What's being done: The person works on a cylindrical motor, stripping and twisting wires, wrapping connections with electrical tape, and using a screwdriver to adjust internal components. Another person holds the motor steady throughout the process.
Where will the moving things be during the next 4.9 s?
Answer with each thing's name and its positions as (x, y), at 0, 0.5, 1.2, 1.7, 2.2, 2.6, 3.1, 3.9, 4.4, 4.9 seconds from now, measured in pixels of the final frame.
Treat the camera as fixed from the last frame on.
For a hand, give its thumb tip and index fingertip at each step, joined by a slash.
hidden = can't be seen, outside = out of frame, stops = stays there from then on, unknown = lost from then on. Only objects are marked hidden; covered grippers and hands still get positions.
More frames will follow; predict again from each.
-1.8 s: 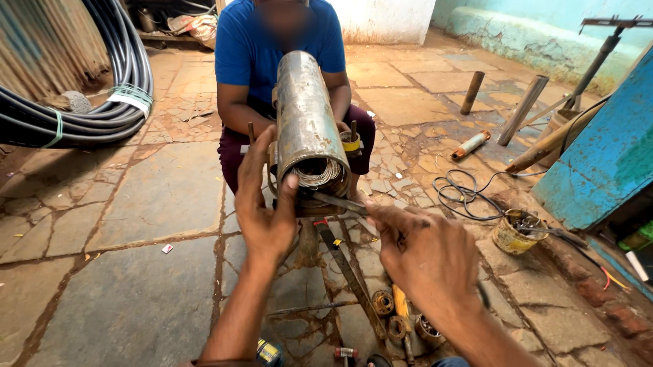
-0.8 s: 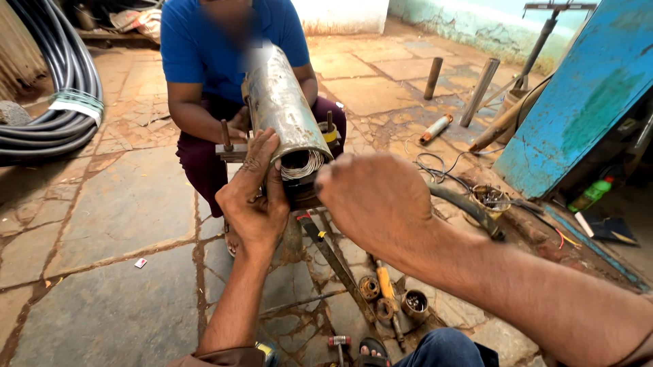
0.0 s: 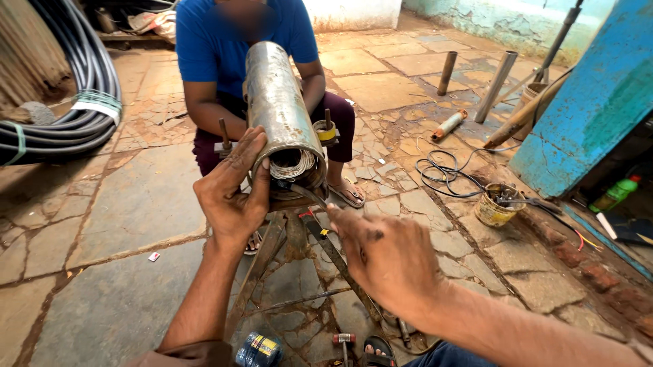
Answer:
flat black motor cable: (311, 197) (307, 203) (304, 204) (305, 206) (306, 208) (300, 193) (316, 184) (312, 183) (308, 198) (308, 253)
left hand: (262, 160)/(260, 134) (299, 140)/(297, 133) (246, 103)/(314, 156) (239, 102)/(310, 150) (245, 104)/(313, 154) (214, 104)/(296, 126) (275, 130)/(279, 114) (269, 129)/(278, 113) (267, 155)/(267, 131) (268, 214)/(268, 185)
right hand: (343, 227)/(331, 207) (328, 234)/(326, 212) (328, 236)/(328, 216) (328, 235)/(327, 216) (337, 235)/(335, 219) (336, 218)/(334, 205) (344, 206)/(344, 190) (341, 199)/(340, 186) (338, 220)/(338, 206) (343, 280)/(345, 259)

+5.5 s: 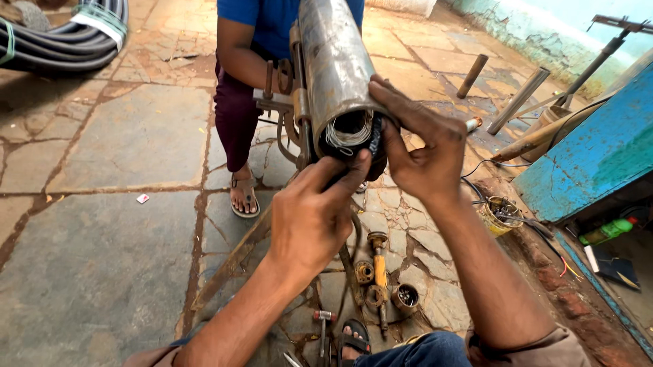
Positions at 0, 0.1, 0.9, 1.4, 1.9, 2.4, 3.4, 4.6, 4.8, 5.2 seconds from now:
flat black motor cable: (356, 226) (374, 140) (366, 140) (338, 156) (344, 160) (350, 172) (348, 200) (348, 191) (340, 198) (292, 179)
left hand: (339, 191)/(368, 154) (337, 196)/(368, 155) (356, 160)/(352, 145) (321, 86)/(322, 77) (317, 126)/(300, 110) (320, 171)/(295, 154) (321, 123)/(323, 83) (343, 204)/(342, 206) (330, 215)/(322, 227) (319, 168)/(301, 172)
right hand: (383, 123)/(375, 88) (381, 124)/(373, 88) (376, 118)/(376, 83) (370, 105)/(369, 73) (376, 110)/(369, 82) (383, 121)/(369, 88) (372, 112)/(362, 82) (372, 125)/(371, 74) (375, 136)/(371, 75) (370, 132)/(373, 77)

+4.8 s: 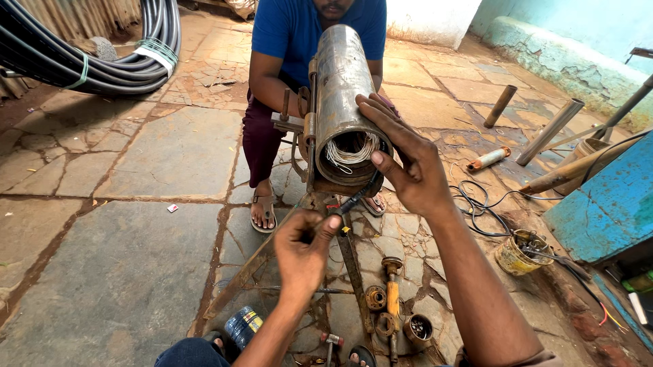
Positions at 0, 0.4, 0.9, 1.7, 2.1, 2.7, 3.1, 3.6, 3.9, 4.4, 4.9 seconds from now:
flat black motor cable: (345, 208) (298, 185) (205, 175) (219, 157) (203, 171) (339, 166) (186, 219) (179, 193) (235, 165) (213, 179) (227, 165)
left hand: (335, 222)/(328, 233) (320, 177)/(306, 181) (323, 165)/(322, 168) (324, 146)/(321, 140) (315, 162)/(309, 143) (331, 170)/(313, 136) (325, 176)/(296, 128) (312, 157)/(292, 162) (349, 149)/(339, 147) (307, 167)/(309, 143) (332, 160)/(339, 133)
right hand: (368, 154)/(362, 105) (366, 150)/(364, 107) (371, 148)/(370, 105) (366, 146)/(369, 99) (372, 145)/(364, 91) (350, 164)/(364, 103) (344, 164)/(362, 104) (346, 166)/(364, 101) (337, 153)/(366, 99) (349, 160)/(369, 99) (356, 160)/(368, 104)

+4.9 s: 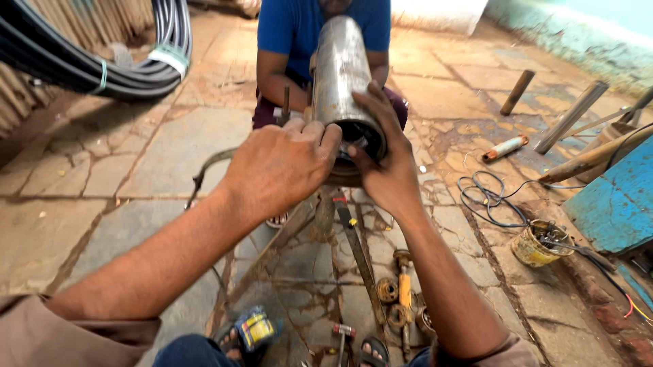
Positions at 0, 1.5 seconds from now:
flat black motor cable: (216, 159) (219, 145)
left hand: (320, 152)/(326, 124) (309, 114)/(317, 102)
right hand: (347, 151)/(355, 94) (365, 108)/(360, 92)

